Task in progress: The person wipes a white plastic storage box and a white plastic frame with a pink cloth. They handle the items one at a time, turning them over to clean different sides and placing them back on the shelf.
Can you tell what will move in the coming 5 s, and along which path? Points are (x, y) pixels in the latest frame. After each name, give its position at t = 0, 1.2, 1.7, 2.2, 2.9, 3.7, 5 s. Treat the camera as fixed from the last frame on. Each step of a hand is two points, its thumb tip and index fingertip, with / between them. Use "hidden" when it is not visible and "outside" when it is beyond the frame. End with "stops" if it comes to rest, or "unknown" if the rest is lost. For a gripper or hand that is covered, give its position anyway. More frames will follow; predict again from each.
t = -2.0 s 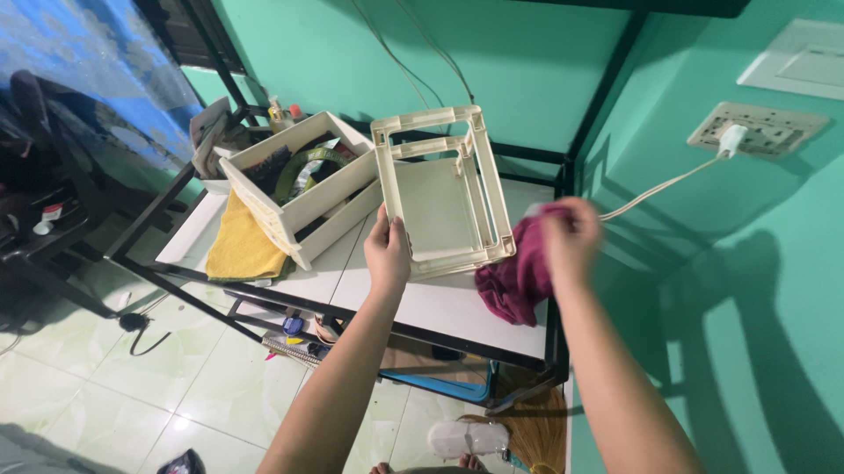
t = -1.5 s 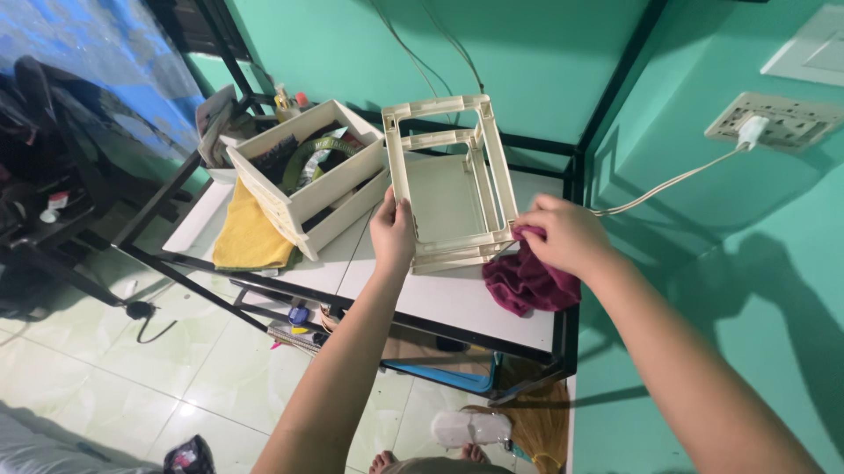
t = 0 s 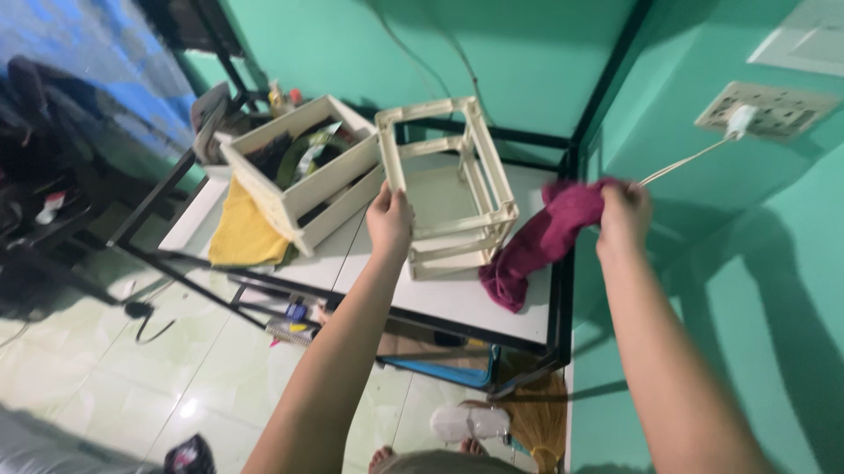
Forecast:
white plastic drawer frame: (446, 187) (454, 193) (440, 200) (454, 196) (410, 137) (384, 160) (416, 173)
dark pink cloth: (543, 237) (471, 295) (536, 267) (510, 259) stops
green and black strap with buckle: (310, 153) (310, 153) (310, 153) (310, 153) (310, 153) (310, 153) (315, 74)
white plastic storage basket with small items: (303, 165) (303, 165) (303, 165) (303, 165) (286, 155) (258, 151) (261, 164)
left hand: (400, 188)/(401, 174) (412, 195)/(408, 179) (385, 235)/(390, 226) (407, 264)/(407, 261) (269, 218)/(252, 165) (289, 218)/(280, 189) outside
right hand: (607, 184)/(611, 179) (449, 277)/(444, 269) (562, 223)/(575, 197) (445, 230)/(441, 195) (427, 164)/(404, 153) (400, 180)/(387, 169) (293, 105)/(314, 118)

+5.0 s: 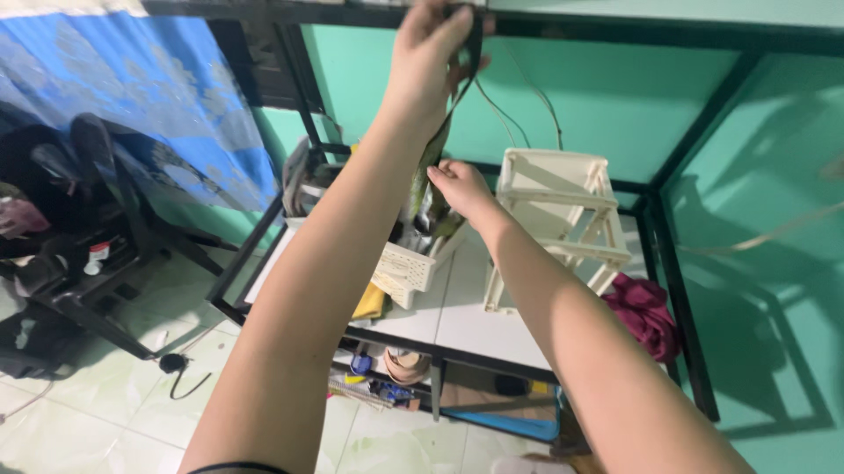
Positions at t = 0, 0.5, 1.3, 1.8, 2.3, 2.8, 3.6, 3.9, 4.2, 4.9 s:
white plastic drawer frame: (558, 226) (558, 226) (558, 226) (558, 226) (558, 226) (558, 226) (558, 226) (558, 226) (558, 226) (661, 216)
green and black strap with buckle: (440, 138) (394, 86) (457, 155) (468, 147) (430, 200) (427, 89) (471, 232) (489, 246) (495, 258) (505, 244)
left hand: (461, 21)/(465, 7) (354, 17)/outside (460, 180)/(457, 163) (381, 189)/(373, 188) (341, 121)/(362, 117) outside (450, 254)/(451, 236) (459, 260)/(465, 254) (500, 225)/(488, 228) (573, 211)/(565, 178)
right hand: (425, 168)/(436, 178) (447, 190)/(441, 174) (482, 166)/(464, 142) (590, 116)/(585, 94) (528, 231)/(508, 203) (471, 148)/(457, 137) (493, 245)/(497, 233) (516, 258)/(516, 243) (521, 273)/(521, 266) (838, 240)/outside

